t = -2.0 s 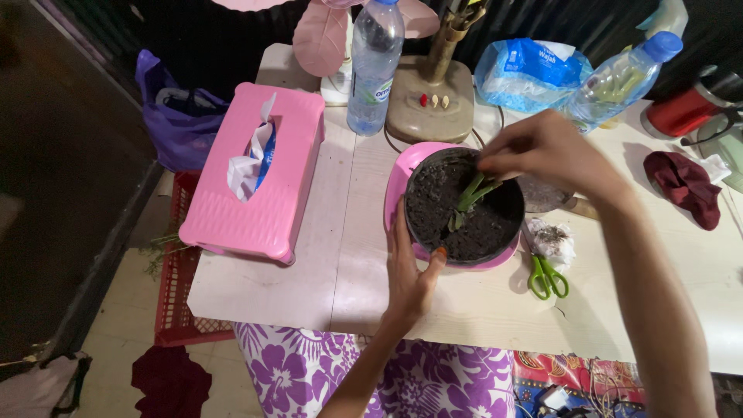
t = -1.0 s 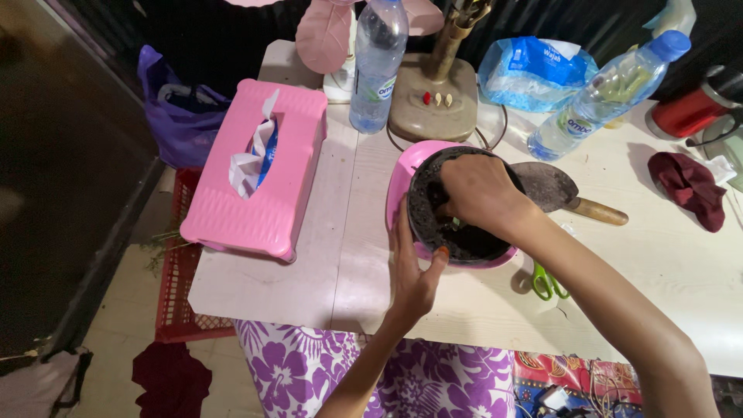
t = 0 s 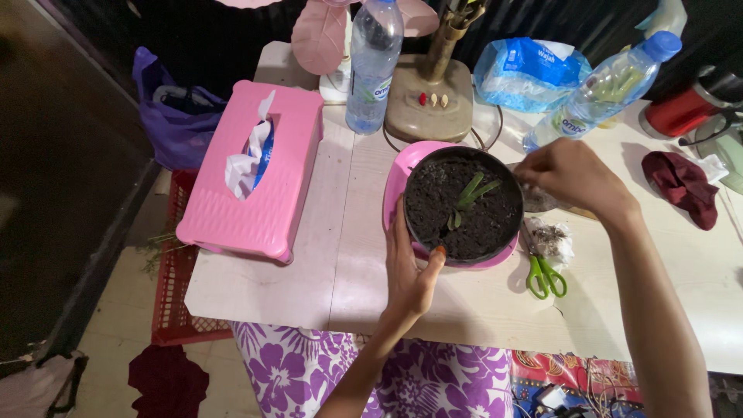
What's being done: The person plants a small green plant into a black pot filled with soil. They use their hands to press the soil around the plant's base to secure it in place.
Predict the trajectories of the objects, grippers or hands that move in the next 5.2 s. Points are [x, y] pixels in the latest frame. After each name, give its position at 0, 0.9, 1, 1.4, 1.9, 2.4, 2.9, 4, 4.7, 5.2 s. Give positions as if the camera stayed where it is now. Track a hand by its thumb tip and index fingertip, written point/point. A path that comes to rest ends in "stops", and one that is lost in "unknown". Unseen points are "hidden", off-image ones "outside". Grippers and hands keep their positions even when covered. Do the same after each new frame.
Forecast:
right hand: [521, 173]/[520, 169] [457, 185]/[450, 170] [461, 176]/[455, 163] [439, 208]/[447, 189] [459, 190]/[454, 172] [464, 176]/[457, 164] [544, 176]/[544, 169] [422, 220]/[434, 186] [473, 175]/[453, 158] [501, 224]/[492, 207]

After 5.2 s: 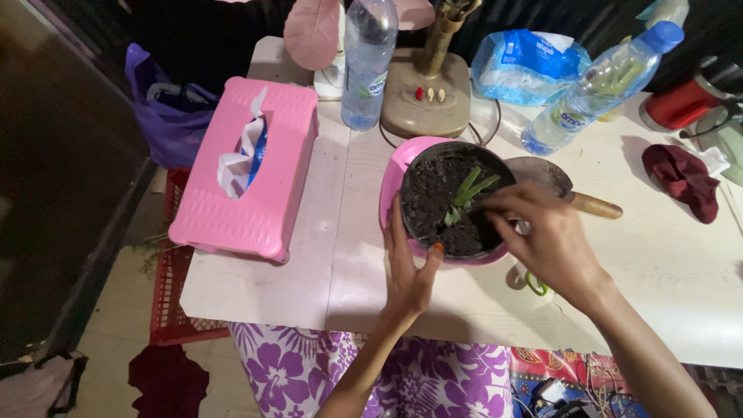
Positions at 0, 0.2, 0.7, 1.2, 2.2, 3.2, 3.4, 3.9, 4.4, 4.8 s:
right hand: [496, 219]/[486, 201] [480, 238]/[461, 216] [478, 235]/[464, 214] [473, 224]/[468, 201] [470, 224]/[483, 206] [467, 230]/[480, 209] [473, 224]/[491, 207] [490, 205]/[490, 187] [481, 214]/[489, 201] [512, 181]/[503, 170]

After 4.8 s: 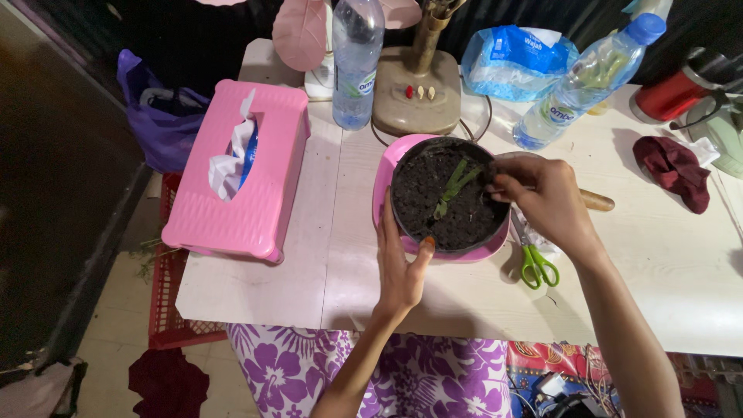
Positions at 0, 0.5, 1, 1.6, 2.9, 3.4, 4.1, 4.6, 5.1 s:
right hand: [502, 177]/[493, 166] [480, 156]/[478, 139] [462, 169]/[434, 156] [465, 161]/[456, 152] [486, 183]/[468, 162] [486, 191]/[482, 181] [481, 177]/[478, 162] [478, 195]/[481, 182] [516, 162]/[511, 155]

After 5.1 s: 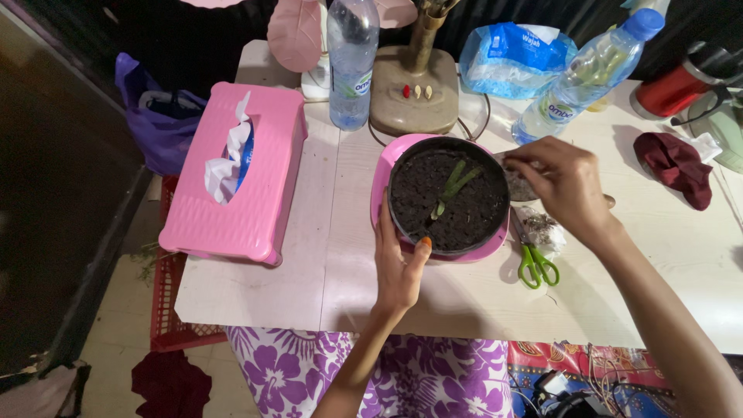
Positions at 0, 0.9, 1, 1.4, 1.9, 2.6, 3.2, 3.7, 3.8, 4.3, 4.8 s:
left hand: [430, 239]/[386, 191] [430, 241]/[384, 190] [430, 240]/[384, 190] [430, 242]/[384, 190] [431, 243]/[385, 191] [427, 246]/[384, 190] [429, 245]/[383, 192] [428, 242]/[384, 191] [429, 243]/[384, 191] [434, 253]/[386, 204] [433, 237]/[381, 191]
right hand: [514, 162]/[509, 155] [468, 236]/[469, 204] [475, 233]/[475, 201] [493, 210]/[488, 200] [524, 179]/[514, 167] [472, 224]/[476, 207] [515, 183]/[514, 180] [443, 245]/[478, 213] [441, 245]/[469, 224] [456, 233]/[464, 209] [492, 163]/[484, 136]

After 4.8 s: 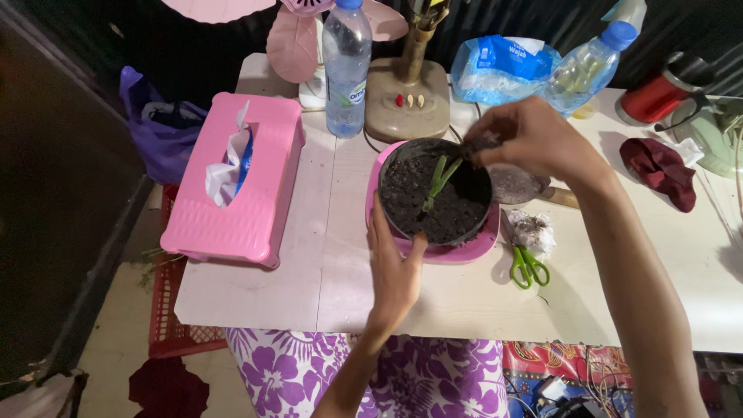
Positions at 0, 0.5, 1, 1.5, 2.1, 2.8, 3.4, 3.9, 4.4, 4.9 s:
left hand: [424, 236]/[373, 192] [422, 231]/[371, 189] [422, 235]/[371, 191] [426, 245]/[374, 200] [427, 242]/[372, 199] [425, 246]/[372, 200] stops
right hand: [479, 163]/[471, 138] [414, 165]/[407, 156] [418, 163]/[407, 147] [428, 166]/[409, 155] [415, 192]/[407, 165] [404, 202]/[406, 171] [431, 189]/[422, 176] [423, 188]/[421, 174] [430, 179]/[429, 166] [436, 155]/[426, 135]

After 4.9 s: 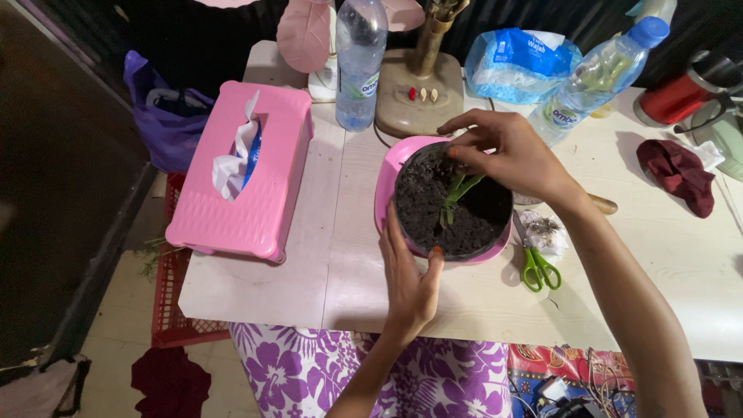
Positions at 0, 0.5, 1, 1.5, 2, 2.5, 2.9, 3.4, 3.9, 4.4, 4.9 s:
right hand: [454, 154]/[444, 133] [510, 141]/[507, 125] [523, 150]/[519, 139] [443, 189]/[442, 172] [458, 152]/[448, 142] [519, 150]/[512, 140] [492, 185]/[452, 157] [491, 173]/[468, 155] [493, 205]/[494, 188] [477, 211]/[484, 181] [450, 241]/[472, 196]

